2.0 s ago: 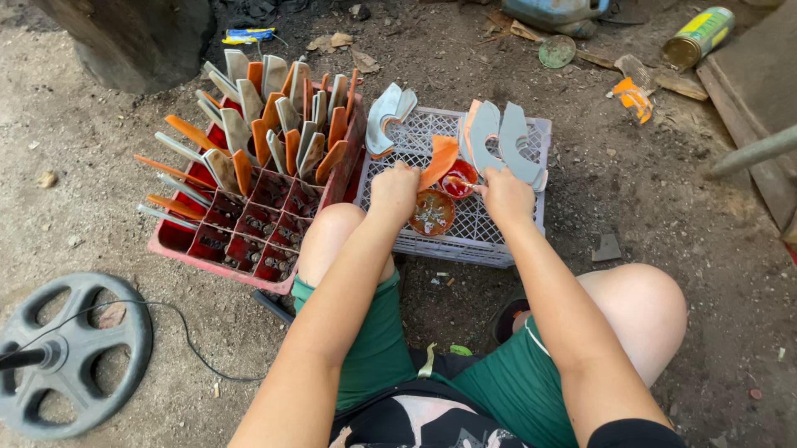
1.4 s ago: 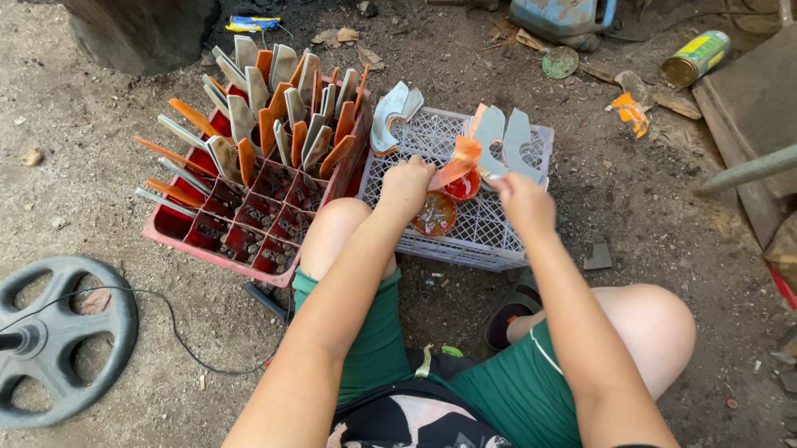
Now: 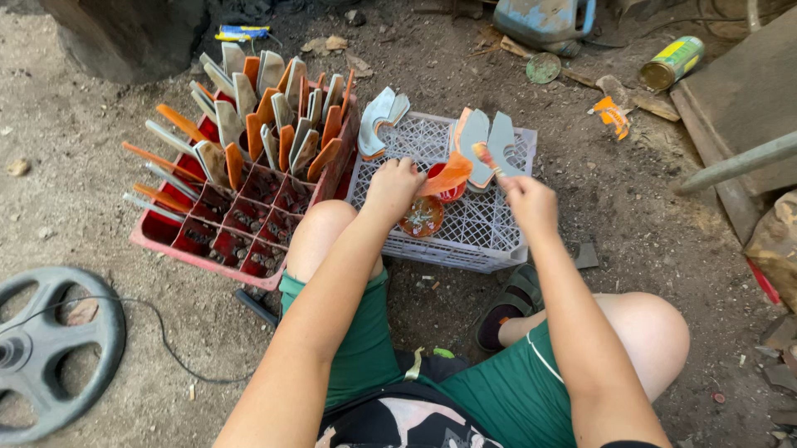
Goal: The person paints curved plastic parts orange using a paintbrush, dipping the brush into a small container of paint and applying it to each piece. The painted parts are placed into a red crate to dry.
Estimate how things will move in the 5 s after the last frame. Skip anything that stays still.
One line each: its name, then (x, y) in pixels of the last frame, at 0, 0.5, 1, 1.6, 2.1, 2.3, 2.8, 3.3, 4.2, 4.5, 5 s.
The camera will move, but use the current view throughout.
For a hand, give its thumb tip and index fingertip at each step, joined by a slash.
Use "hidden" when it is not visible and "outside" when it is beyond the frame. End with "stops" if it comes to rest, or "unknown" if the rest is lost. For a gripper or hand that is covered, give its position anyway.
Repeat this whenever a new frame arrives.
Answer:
orange curved piece: (450, 177) (452, 162) (416, 168) (437, 163) (453, 162) (441, 155) stops
blue and white handled brush: (494, 168) (490, 178) (463, 187) (470, 165) (460, 185) (499, 161) (473, 157) (470, 157) (497, 153) (501, 151) (477, 161)
left hand: (414, 184)/(417, 180) (414, 185)/(426, 164) (404, 162)/(421, 169) (418, 156)/(440, 162) (433, 163)/(453, 172) (424, 156)/(446, 166) (427, 160)/(449, 168) (424, 157)/(445, 162) (422, 157)/(447, 161) (421, 155)/(446, 161) (425, 162)/(446, 167)
right hand: (500, 185)/(501, 188) (502, 184)/(503, 184) (466, 191)/(479, 185) (478, 177)/(478, 178) (475, 184)/(474, 180) (497, 175)/(495, 185) (480, 174)/(475, 176) (484, 175)/(476, 173) (502, 167)/(489, 176) (501, 168)/(492, 174) (493, 175)/(487, 180)

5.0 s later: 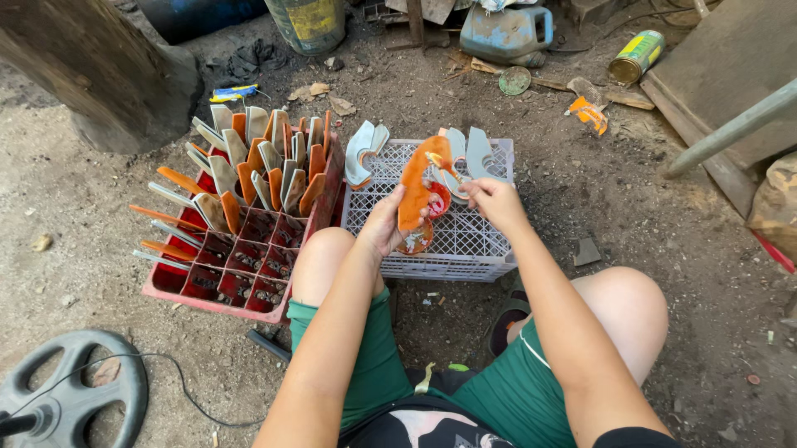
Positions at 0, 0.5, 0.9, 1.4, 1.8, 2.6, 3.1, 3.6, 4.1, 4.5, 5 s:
orange curved piece: (415, 179) (406, 178) (420, 181) (410, 176) (400, 177) (382, 176) (373, 177) (372, 176) (371, 178) (372, 179) (378, 178)
blue and white handled brush: (453, 177) (485, 150) (469, 175) (470, 158) (466, 166) (455, 208) (457, 203) (455, 181) (464, 182) (449, 168) (462, 161)
left hand: (401, 186)/(422, 187) (393, 184)/(416, 183) (405, 187)/(427, 191) (394, 185)/(418, 185) (385, 181)/(412, 180) (379, 186)/(400, 172) (375, 184)/(393, 171) (378, 184)/(393, 170) (378, 185)/(393, 173) (377, 187)/(394, 176) (384, 186)/(398, 175)
right hand: (469, 188)/(466, 193) (492, 169)/(481, 176) (468, 180)/(473, 183) (478, 174)/(484, 166) (473, 178)/(472, 181) (459, 222)/(465, 200) (462, 213)/(464, 197) (439, 184)/(439, 183) (465, 173)/(460, 166) (442, 165)/(448, 155) (450, 161)/(460, 160)

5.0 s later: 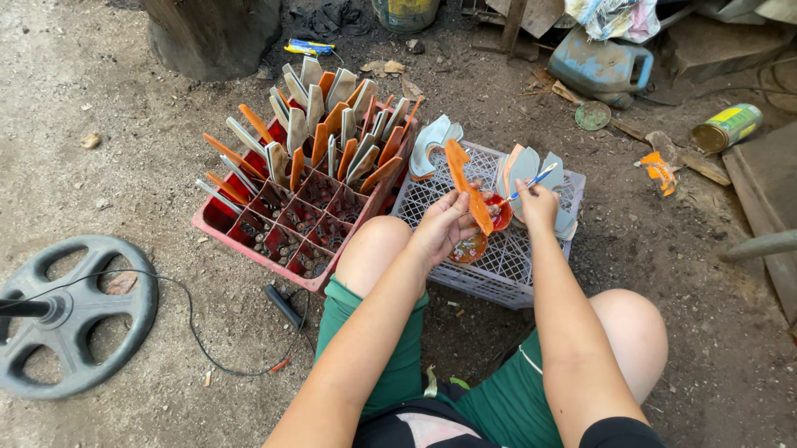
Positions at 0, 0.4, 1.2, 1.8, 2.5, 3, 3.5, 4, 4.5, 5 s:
orange curved piece: (467, 185) (432, 166) (189, 213) (159, 208) (173, 208) (148, 207) (199, 194) stops
light gray curved pieces: (552, 174) (552, 174) (552, 174) (552, 174) (552, 174) (552, 174) (552, 174) (552, 174) (558, 190) (600, 236)
left hand: (464, 192)/(478, 184) (439, 178)/(444, 158) (212, 221)/(212, 187) (282, 268)/(284, 242) (194, 227)/(173, 217) (185, 216)/(162, 205) (301, 176)/(275, 144) (497, 232)/(491, 201) (486, 232)/(480, 203) (488, 236)/(482, 213)
right hand: (518, 182)/(527, 183) (541, 171)/(564, 163) (233, 197)/(232, 171) (185, 192)/(175, 170) (190, 212)/(155, 183) (164, 195)/(164, 177) (589, 128)/(596, 126) (531, 219)/(548, 204) (553, 218)/(568, 206) (572, 266)/(567, 268)

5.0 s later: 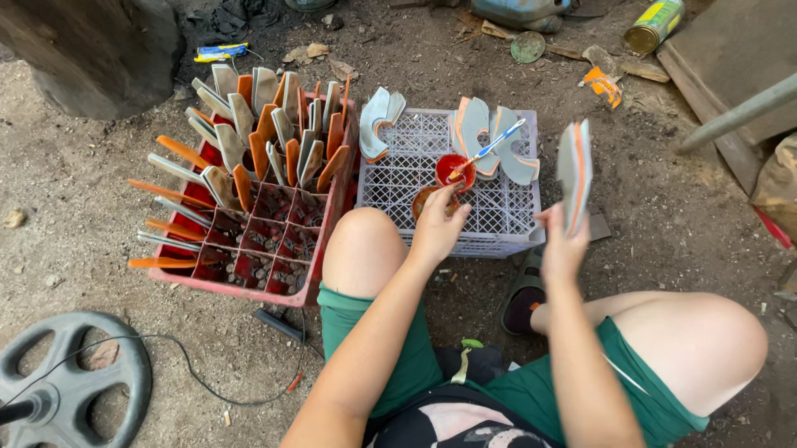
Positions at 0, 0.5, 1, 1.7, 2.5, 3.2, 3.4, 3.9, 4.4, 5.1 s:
blue and white handled brush: (488, 148) (488, 148) (488, 148) (488, 148) (488, 148) (488, 148) (488, 148) (488, 148) (479, 150) (466, 159)
light gray curved pieces: (573, 177) (472, 227) (471, 242) (436, 217) (419, 189) (429, 155) (427, 147) (486, 173) (447, 131) (445, 138)
pale peach curved piece: (580, 172) (477, 229) (479, 221) (501, 247) (497, 238) (493, 229) stops
left hand: (467, 209)/(454, 188) (474, 213)/(464, 209) (462, 220)/(465, 215) (426, 201)/(428, 193) (415, 173)/(398, 156) (417, 163)/(424, 145) (438, 169)/(417, 127) (472, 207)/(466, 170) (437, 176)/(424, 162) (437, 180)/(426, 161)
right hand: (554, 213)/(551, 215) (490, 257)/(482, 260) (489, 247)/(482, 255) (493, 247)/(508, 223) (437, 248)/(439, 198) (444, 217)/(445, 184) (457, 197)/(461, 156) (528, 123)/(503, 144) (500, 130)/(489, 124) (486, 150)/(481, 146)

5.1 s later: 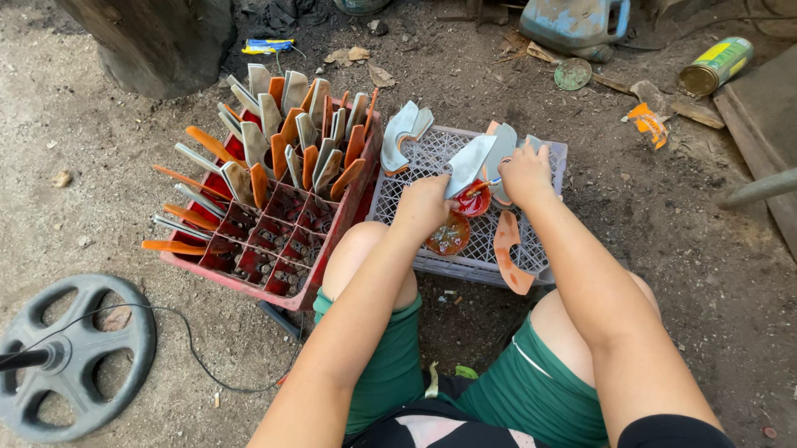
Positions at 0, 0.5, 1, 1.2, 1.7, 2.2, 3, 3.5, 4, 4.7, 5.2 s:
blue and white handled brush: (491, 183) (471, 192) (457, 197) (458, 199) (469, 217) (490, 224) (506, 211) (513, 213) (525, 203) (513, 238) (524, 203)
light gray curved pieces: (468, 164) (470, 168) (463, 166) (463, 166) (465, 171) (462, 169) (449, 154) (448, 148) (454, 154) (456, 156) (462, 159)
left hand: (455, 204)/(447, 184) (455, 207)/(448, 187) (454, 205)/(442, 194) (454, 205)/(441, 194) (450, 210)/(442, 192) (451, 208)/(443, 188) (437, 193)/(431, 168) (436, 188)/(430, 161) (437, 195)/(433, 168) (439, 195)/(437, 169) (440, 197)/(441, 172)
right hand: (512, 178)/(508, 173) (495, 190)/(496, 185) (481, 211)/(483, 208) (493, 203)/(492, 201) (510, 216)/(511, 214) (545, 210)/(546, 207) (535, 219)/(535, 206) (529, 215)/(536, 206) (539, 204)/(528, 205) (519, 238)/(527, 232) (523, 203)/(529, 193)

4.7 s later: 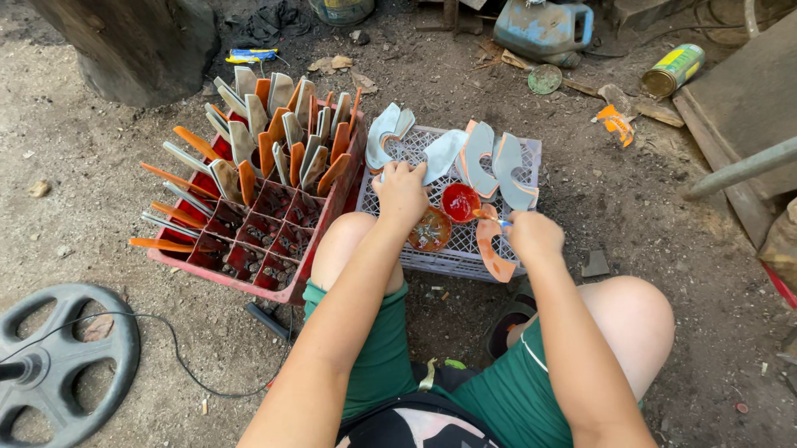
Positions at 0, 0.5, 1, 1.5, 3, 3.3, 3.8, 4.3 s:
blue and white handled brush: (497, 220) (504, 178) (468, 197) (489, 177) (503, 170) (481, 184) (504, 199) (497, 170)
light gray curved pieces: (442, 153) (447, 156) (455, 162) (460, 170) (459, 162) (457, 162) (441, 154) (457, 180)
left hand: (426, 190)/(424, 166) (428, 192)/(428, 168) (425, 199)/(431, 174) (432, 193)/(439, 174) (429, 196)/(439, 169) (426, 191)/(431, 155) (436, 188)/(423, 172) (443, 167)/(465, 180)
right hand: (504, 230)/(510, 224) (505, 194)/(511, 185) (483, 202)/(486, 193) (488, 197)/(492, 193) (511, 186)/(510, 175) (493, 199)/(493, 190) (514, 199)/(499, 203) (501, 185)/(502, 175)

